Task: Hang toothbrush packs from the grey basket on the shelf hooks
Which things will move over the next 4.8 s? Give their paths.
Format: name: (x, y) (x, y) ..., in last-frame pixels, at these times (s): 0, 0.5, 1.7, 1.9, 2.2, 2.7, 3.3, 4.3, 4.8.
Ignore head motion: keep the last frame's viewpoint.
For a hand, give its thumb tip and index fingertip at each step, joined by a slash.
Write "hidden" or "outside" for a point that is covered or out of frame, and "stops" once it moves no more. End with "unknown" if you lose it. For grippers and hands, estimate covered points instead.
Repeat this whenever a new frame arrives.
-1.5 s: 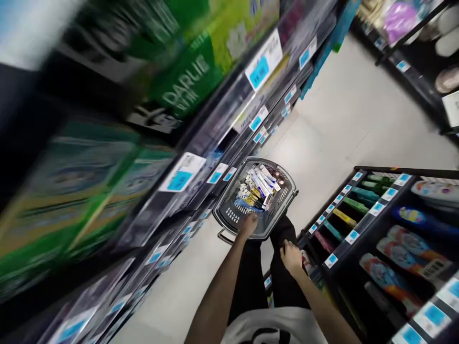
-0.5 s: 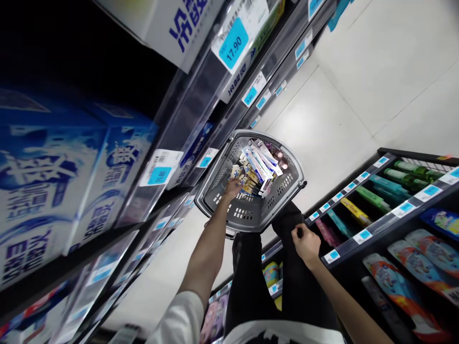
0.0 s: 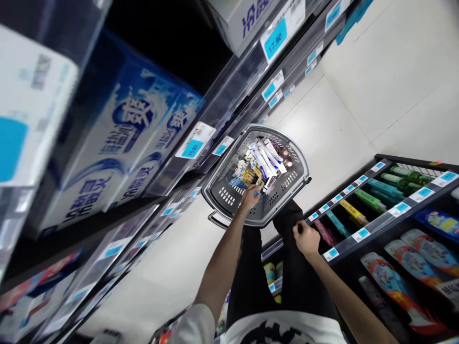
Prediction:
yellow twin pack of dark toothbrushes: (256, 180) (249, 220) hidden hidden hidden hidden hidden hidden hidden
left hand: (260, 195)/(261, 187) (251, 226)/(255, 215) unknown
right hand: (298, 226)/(297, 225) (289, 233)/(289, 230) outside unknown

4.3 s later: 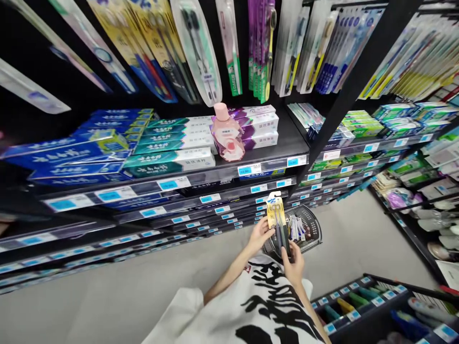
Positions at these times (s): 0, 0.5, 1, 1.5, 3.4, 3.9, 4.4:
yellow twin pack of dark toothbrushes: (278, 226) (269, 228) (194, 183) (73, 70) (173, 60) (173, 60) hidden
left hand: (276, 230)/(273, 217) (272, 227)/(268, 218) (189, 189)/(179, 166) (93, 81)/outside (174, 120)/(131, 80) (255, 185)/(248, 172) (266, 210)/(265, 208)

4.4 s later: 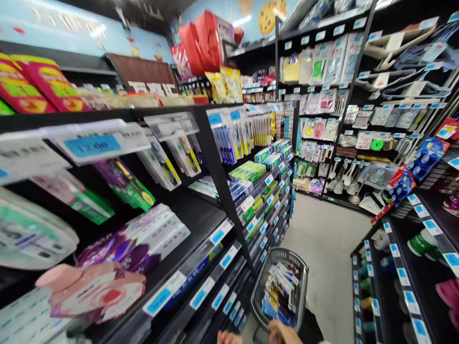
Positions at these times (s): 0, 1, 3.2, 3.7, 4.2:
left hand: (223, 309)/(221, 306) outside (281, 285)/(278, 283) unknown
right hand: (268, 332)/(264, 321) outside/(271, 335) (315, 286)/(316, 284) (317, 286)/(318, 286) (319, 299)/(320, 298)

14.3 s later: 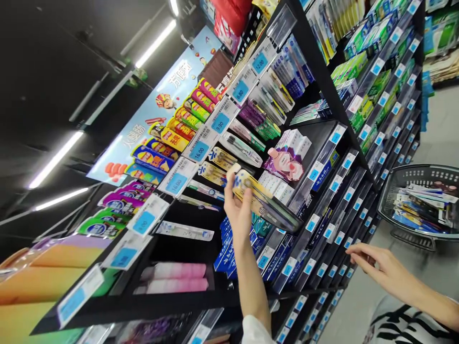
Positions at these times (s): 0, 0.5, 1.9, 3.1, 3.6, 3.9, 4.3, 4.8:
yellow twin pack of dark toothbrushes: (263, 200) (242, 178) (225, 175) hidden hidden hidden hidden hidden
left hand: (250, 188)/(232, 174) (225, 166)/(205, 152) unknown
right hand: (351, 256)/(344, 256) (363, 256)/(357, 261) (410, 273)/(404, 278) outside outside (454, 186)/(453, 192) outside/(458, 191) outside

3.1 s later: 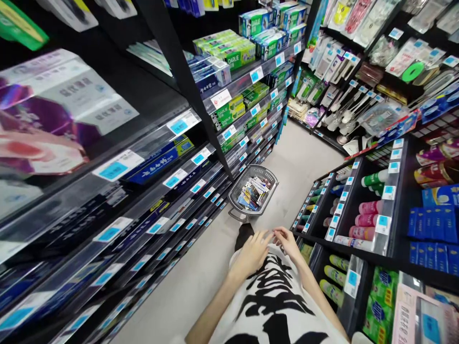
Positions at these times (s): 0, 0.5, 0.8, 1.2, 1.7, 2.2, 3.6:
left hand: (267, 246)/(275, 233) (232, 192)/(236, 187) (225, 186)/(228, 183) (242, 188)/(245, 185) (250, 186)/(252, 184) (255, 186)/(254, 185) (260, 201)/(257, 197)
right hand: (274, 231)/(273, 231) (259, 196)/(259, 200) (255, 197)/(254, 199) (261, 198)/(259, 197) (271, 193)/(273, 191) (265, 198)/(267, 200) (261, 197)/(259, 201)

